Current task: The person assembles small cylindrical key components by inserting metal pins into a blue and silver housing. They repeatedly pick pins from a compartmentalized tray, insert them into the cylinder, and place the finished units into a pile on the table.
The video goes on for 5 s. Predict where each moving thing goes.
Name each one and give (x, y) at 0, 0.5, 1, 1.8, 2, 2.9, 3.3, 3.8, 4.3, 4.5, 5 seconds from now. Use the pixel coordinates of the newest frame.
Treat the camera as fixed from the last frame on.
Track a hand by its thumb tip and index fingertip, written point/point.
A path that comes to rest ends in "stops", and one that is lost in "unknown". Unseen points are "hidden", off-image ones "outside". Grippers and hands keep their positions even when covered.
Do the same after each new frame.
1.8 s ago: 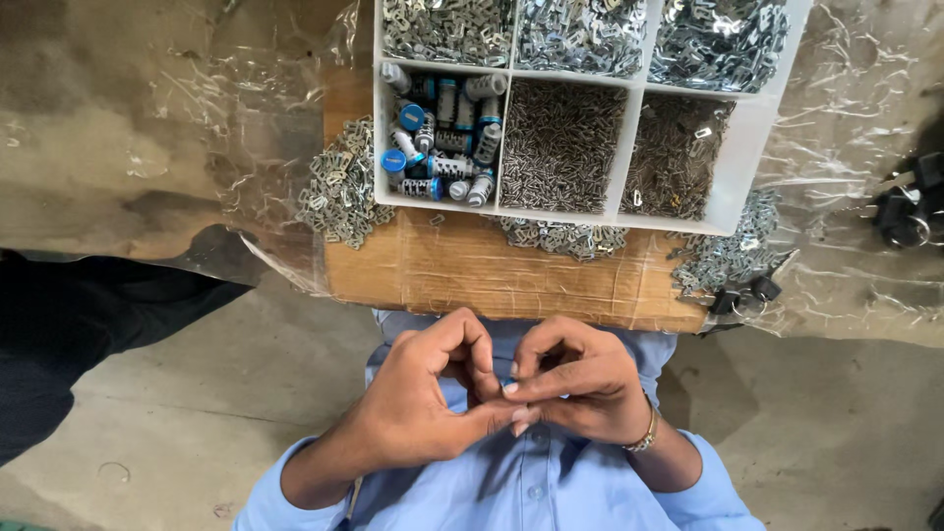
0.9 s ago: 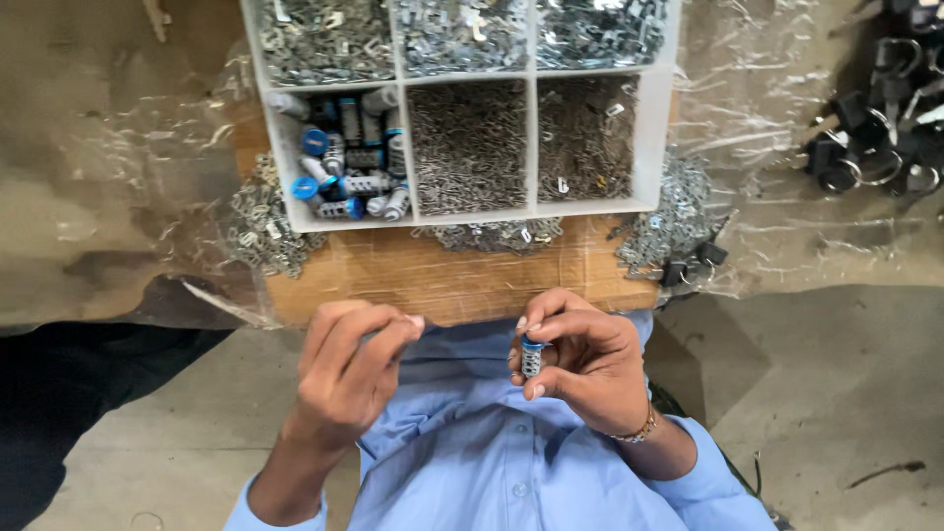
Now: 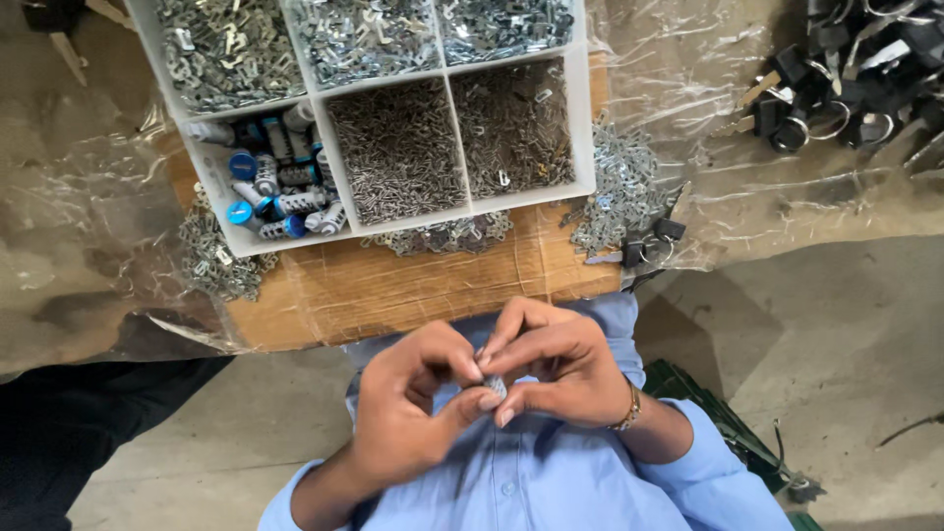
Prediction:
blue and silver lock cylinder: (494, 386) (509, 361) (499, 363) (536, 346) (545, 357) (506, 361) (449, 383) (500, 371) (498, 366) (518, 346) (499, 355)
left hand: (495, 396)/(475, 377) (493, 381)/(486, 369) (481, 376)/(473, 366) (460, 308)/(448, 264) (443, 339)/(444, 306) (471, 387)/(482, 376) (393, 395)/(379, 387) (354, 344)/(310, 306) (357, 342)/(364, 328) (423, 383)/(447, 353) (484, 380)/(480, 372)
right hand: (503, 405)/(491, 368) (513, 385)/(507, 340) (497, 387)/(493, 339) (536, 375)/(537, 324) (544, 385)/(545, 333) (506, 384)/(506, 344) (471, 414)/(447, 366) (507, 403)/(500, 352) (502, 391)/(499, 345) (517, 373)/(519, 322) (501, 377)/(498, 334)

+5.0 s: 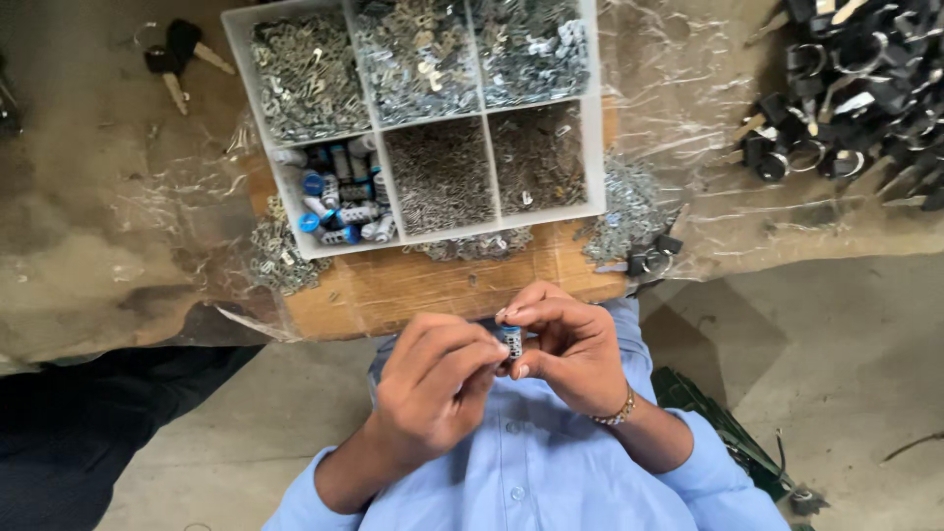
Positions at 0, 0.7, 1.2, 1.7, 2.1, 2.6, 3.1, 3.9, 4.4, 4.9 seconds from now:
blue and silver lock cylinder: (512, 341) (538, 355) (532, 343) (703, 322) (545, 338) hidden hidden hidden hidden hidden
black-headed keys on a ring: (653, 255) (653, 255) (653, 255) (653, 255) (506, 333) (474, 436) hidden hidden hidden hidden
blue and silver lock cylinder: hidden hidden hidden hidden hidden hidden hidden (481, 168) (499, 156) (485, 170)
left hand: (499, 357)/(497, 348) (459, 336)/(463, 317) (504, 367)/(518, 352) (626, 298)/(637, 263) (494, 337)/(491, 320) (446, 424)/(483, 413) (392, 243)/(376, 218) (429, 196)/(431, 174) (453, 192)/(447, 170) (450, 189)/(433, 176)
right hand: (513, 360)/(511, 321) (537, 377)/(537, 334) (526, 365)/(527, 326) (711, 336)/(704, 315) (555, 338)/(547, 319) (531, 399)/(509, 350) (460, 150)/(453, 116) (485, 185)/(474, 135) (488, 188)/(488, 136) (488, 194)/(485, 141)

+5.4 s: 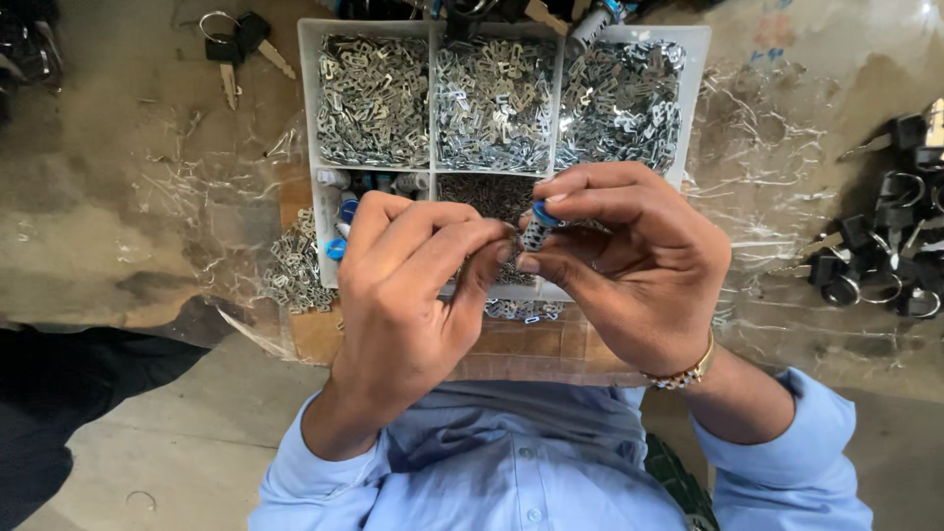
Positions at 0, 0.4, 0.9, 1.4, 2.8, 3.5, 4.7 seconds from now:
left hand: (503, 241)/(495, 225) (515, 247)/(504, 228) (508, 257)/(504, 245) (505, 250)/(480, 250) (506, 247)/(502, 229) (494, 228)/(491, 200) (512, 235)/(490, 225)
right hand: (535, 253)/(559, 204) (535, 257)/(558, 216) (526, 258)/(547, 234) (530, 253)/(548, 222) (532, 250)/(547, 216) (535, 246)/(544, 202) (532, 259)/(559, 227)

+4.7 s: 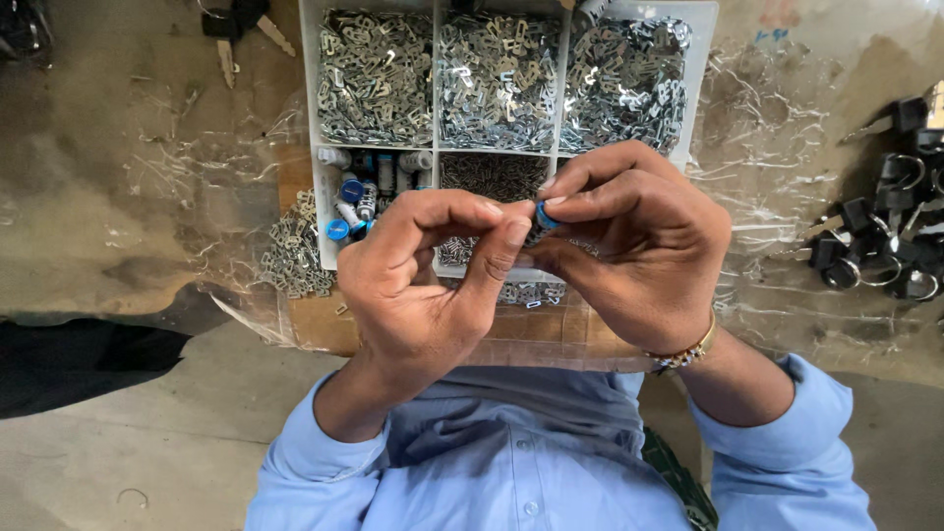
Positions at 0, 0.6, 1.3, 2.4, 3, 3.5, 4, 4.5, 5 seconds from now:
blue and silver lock cylinder: (541, 221) (548, 195) (545, 201) (542, 200) (539, 212) (542, 200) (541, 206) (549, 189) (546, 201)
right hand: (532, 244)/(560, 211) (541, 224)/(563, 173) (541, 231)/(559, 190) (539, 228)/(557, 181) (534, 237)/(552, 206) (541, 222)/(559, 187) (540, 228)/(556, 200) (540, 222)/(561, 169) (540, 226)/(565, 184)

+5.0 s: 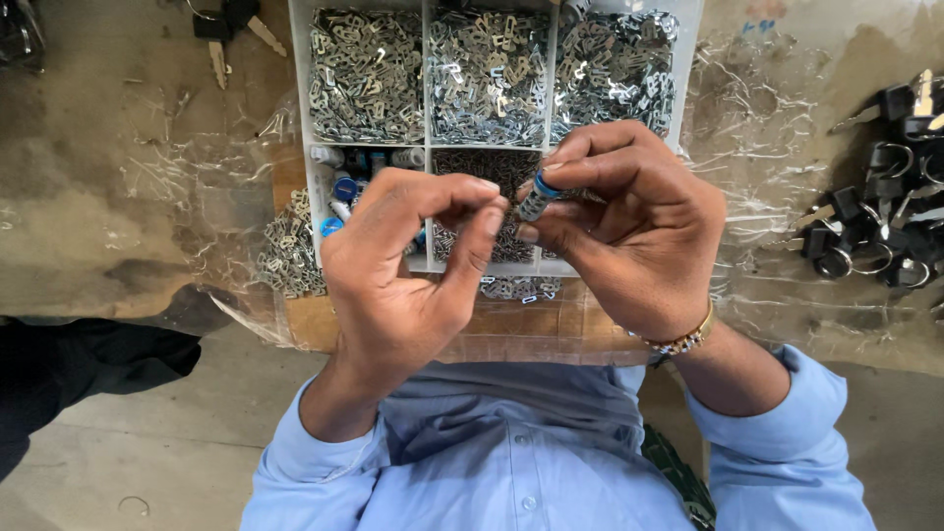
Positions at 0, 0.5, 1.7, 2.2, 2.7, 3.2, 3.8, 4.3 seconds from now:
blue and silver lock cylinder: (537, 196) (535, 216) (633, 401) (796, 397) (721, 362) (610, 423) (556, 395) (502, 402)
black-headed keys on a ring: hidden hidden hidden (702, 369) (685, 326) stops
left hand: (497, 208)/(487, 194) (505, 230)/(494, 218) (809, 255)/(813, 244) (652, 390)/(667, 372) (507, 370)/(534, 348) (567, 356)/(564, 336) (534, 406)/(551, 394) (385, 358)/(358, 334)
right hand: (531, 221)/(555, 179) (524, 235)/(554, 210) (617, 423)/(651, 394) (763, 413)/(818, 393) (701, 384)/(750, 348) (588, 449)/(620, 411) (546, 420)/(562, 379) (500, 426)/(502, 380)

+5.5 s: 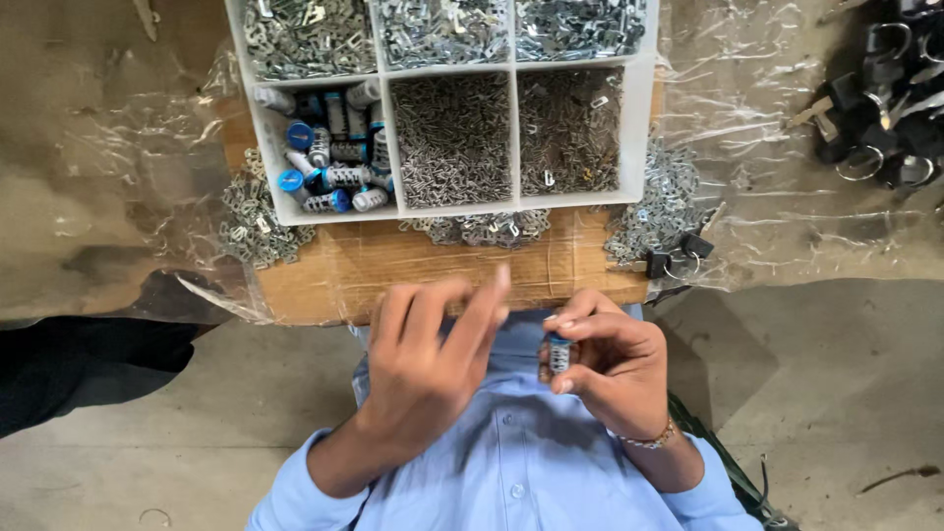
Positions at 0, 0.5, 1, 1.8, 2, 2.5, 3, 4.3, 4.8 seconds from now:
blue and silver lock cylinder: (559, 353) (562, 368) (555, 350) (524, 336) (551, 324) (539, 335) (600, 354) (494, 355) (504, 355)
left hand: (497, 313)/(500, 277) (504, 313)/(499, 279) (547, 358)/(537, 345) (458, 325)/(458, 325) (474, 326)/(477, 320) (521, 361)/(554, 341) (579, 275)/(576, 214) (459, 350)/(447, 321) (359, 289)/(314, 246)
right hand: (549, 382)/(559, 335) (554, 394)/(564, 349) (553, 373)/(563, 329) (520, 357)/(531, 315) (545, 352)/(558, 304) (538, 366)/(546, 320) (592, 377)/(607, 334) (502, 384)/(496, 341) (502, 385)/(502, 337)

